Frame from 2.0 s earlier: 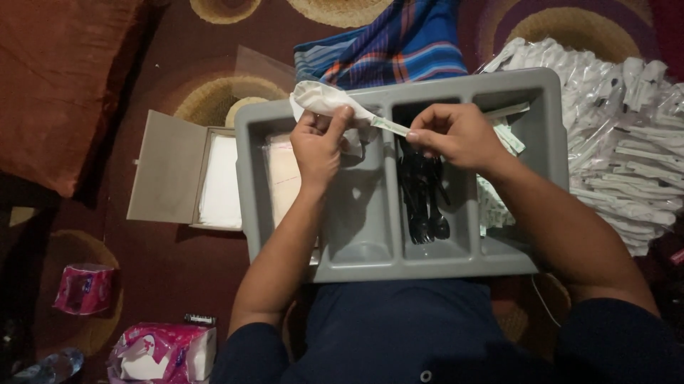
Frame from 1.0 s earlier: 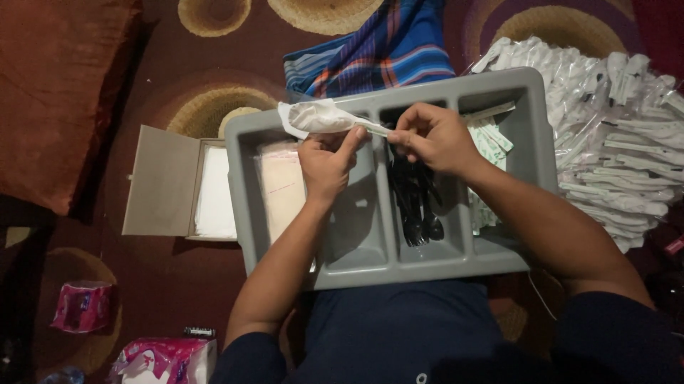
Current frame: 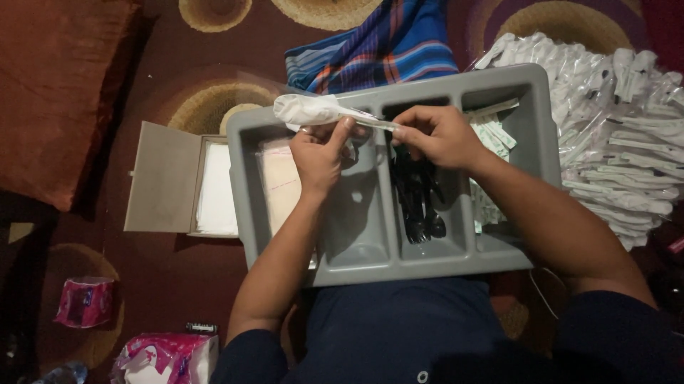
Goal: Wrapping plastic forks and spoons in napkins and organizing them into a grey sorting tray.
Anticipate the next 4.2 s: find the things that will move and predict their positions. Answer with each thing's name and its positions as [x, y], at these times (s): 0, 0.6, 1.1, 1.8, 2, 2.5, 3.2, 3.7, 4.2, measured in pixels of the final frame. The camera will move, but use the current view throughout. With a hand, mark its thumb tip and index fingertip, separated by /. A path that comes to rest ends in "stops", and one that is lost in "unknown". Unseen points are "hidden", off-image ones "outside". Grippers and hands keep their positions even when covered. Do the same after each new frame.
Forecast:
left hand: [353, 117]/[352, 128] [355, 121]/[354, 130] [357, 121]/[356, 132] [371, 124]/[360, 140] [362, 120]/[354, 136] [362, 123]/[350, 139] [376, 130]/[362, 137] [372, 126]/[358, 124] [368, 124]/[360, 123]
right hand: [396, 133]/[394, 130] [395, 127]/[394, 133] [394, 127]/[398, 121] [391, 136]/[396, 129] [399, 131]/[401, 117] [394, 141]/[395, 113] [394, 139]/[392, 127] [394, 138]/[391, 128] [389, 142]/[389, 134]

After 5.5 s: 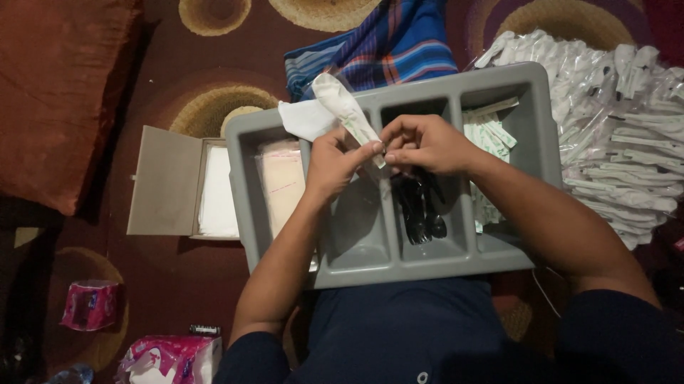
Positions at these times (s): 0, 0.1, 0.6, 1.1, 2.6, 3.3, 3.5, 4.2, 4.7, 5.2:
napkin-wrapped utensil in clear sleeve: [348, 114] [348, 112] [359, 122] [536, 28] hidden hidden hidden hidden hidden hidden
white paper napkin: [305, 118] [305, 118] [305, 118] [305, 118] [305, 118] [305, 118] [305, 118] [325, 137] [341, 131] [358, 146]
grey cutlery tray: [391, 181] [391, 181] [391, 181] [391, 181] [384, 205] [377, 200] [386, 201] [388, 198] [384, 200] [378, 197]
left hand: [381, 145]/[363, 154] [376, 140]/[360, 151] [386, 145]/[371, 148] [439, 221]/[438, 204] [465, 291]/[442, 277] [457, 284]/[443, 275] [377, 196]/[376, 186] [305, 133]/[286, 136] [319, 136]/[308, 105] [351, 151]/[347, 129]
right hand: [391, 158]/[383, 142] [391, 158]/[383, 141] [393, 158]/[386, 133] [559, 36]/[561, 26] [421, 73]/[423, 38] [377, 101]/[392, 116] [384, 106]/[395, 114] [385, 103]/[395, 100] [387, 97]/[379, 82] [366, 133]/[348, 100]

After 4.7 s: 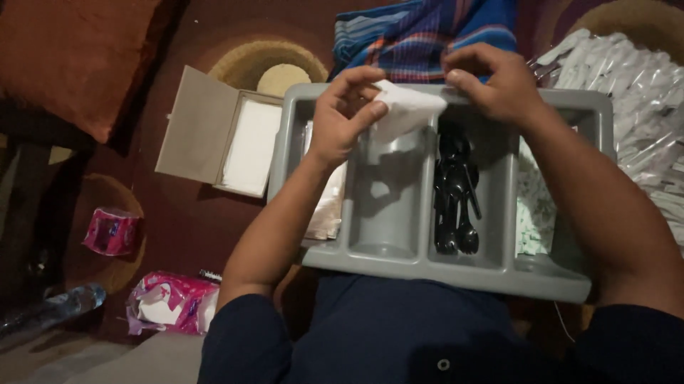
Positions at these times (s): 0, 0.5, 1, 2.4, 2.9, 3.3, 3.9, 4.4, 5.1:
white paper napkin: [404, 109] [417, 127] [436, 94] [393, 116] [395, 115] [392, 114] [391, 102] [391, 104] [407, 99]
black plastic spork: hidden hidden hidden hidden hidden hidden [433, 110] [414, 112] [420, 106]
left hand: [383, 110]/[378, 75] [411, 131]/[412, 107] [415, 163]/[421, 135] [395, 116]/[383, 91] [397, 117]/[384, 95] [398, 115]/[384, 94] [400, 110]/[390, 96] [416, 149]/[391, 93] [424, 147]/[402, 91]
right hand: [455, 81]/[450, 63] [429, 114]/[415, 77] [454, 96]/[451, 36] [465, 164]/[471, 156] [467, 164]/[461, 140] [464, 164]/[459, 142] [433, 128]/[438, 136] [416, 134]/[423, 130] [435, 84]/[433, 103]

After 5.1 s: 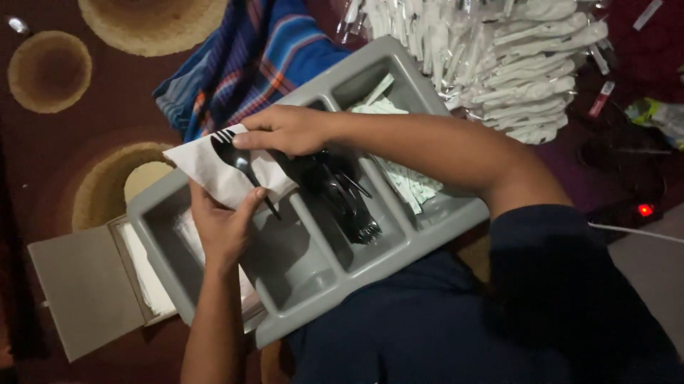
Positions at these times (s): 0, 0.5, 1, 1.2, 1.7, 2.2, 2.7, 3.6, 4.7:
white paper napkin: [227, 169] [243, 161] [241, 166] [243, 163] [241, 150] [243, 153] [237, 164] stops
black plastic spork: [244, 165] [256, 168] [251, 172] [245, 172] [246, 166] [251, 168] [246, 182] [242, 181] [241, 178]
left hand: [273, 194]/[221, 162] [271, 197]/[235, 166] [265, 201]/[223, 158] [260, 201]/[216, 157] [257, 198]/[229, 162] [259, 199]/[244, 169] [252, 195]/[240, 171] [256, 189]/[237, 175] [261, 190]/[229, 170]
right hand: [237, 144]/[255, 154] [250, 142]/[241, 136] [254, 126]/[243, 123] [253, 122]/[248, 126] [258, 126]/[236, 114] [258, 129]/[246, 122] [271, 158]/[251, 165] [243, 164]/[241, 149] [238, 161]/[238, 148]

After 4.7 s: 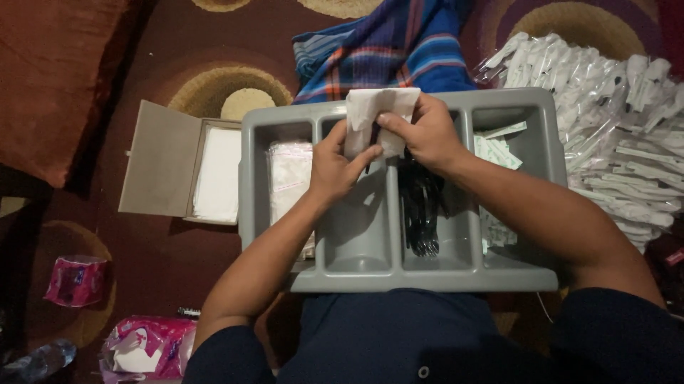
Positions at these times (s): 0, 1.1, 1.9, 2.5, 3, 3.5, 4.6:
white paper napkin: [378, 117] [382, 124] [375, 129] [384, 151] [375, 151] [374, 141] [342, 136]
black plastic spork: [374, 134] [373, 149] [371, 152] [377, 164] [373, 162] [378, 158] [349, 144]
left hand: [383, 153]/[368, 122] [367, 127]/[368, 118] [364, 130]/[349, 106] [371, 146]/[371, 141] [370, 139]/[369, 133] [374, 142]/[369, 128] [321, 111]/[326, 115]
right hand: [382, 118]/[387, 108] [374, 130]/[379, 116] [365, 137]/[373, 128] [398, 96]/[380, 115] [377, 136]/[391, 143] [376, 134]/[388, 139] [373, 145]/[370, 137]

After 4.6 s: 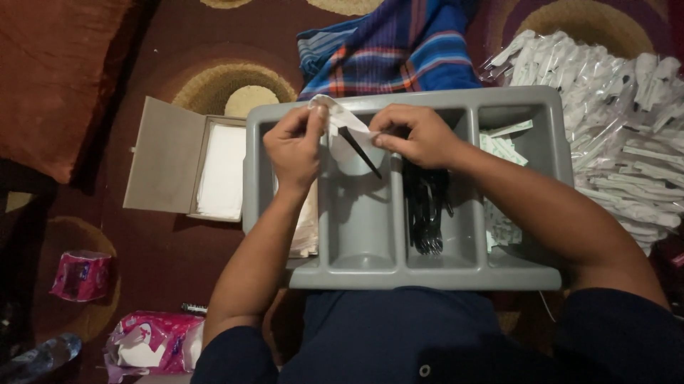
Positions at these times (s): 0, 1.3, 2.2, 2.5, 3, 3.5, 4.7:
white paper napkin: [344, 132] [335, 135] [373, 93] [381, 82] [379, 84] [378, 84] [390, 77]
left hand: [323, 108]/[328, 111] [310, 100]/[315, 108] [360, 131]/[354, 118] [366, 135]/[369, 126] [379, 142]/[379, 140] [379, 142]/[380, 138] [384, 146]/[383, 135]
right hand: [376, 142]/[372, 133] [364, 169]/[366, 142] [384, 144]/[377, 69] [384, 139]/[385, 65] [387, 140]/[373, 70] [385, 150]/[373, 70] [388, 129]/[388, 66]

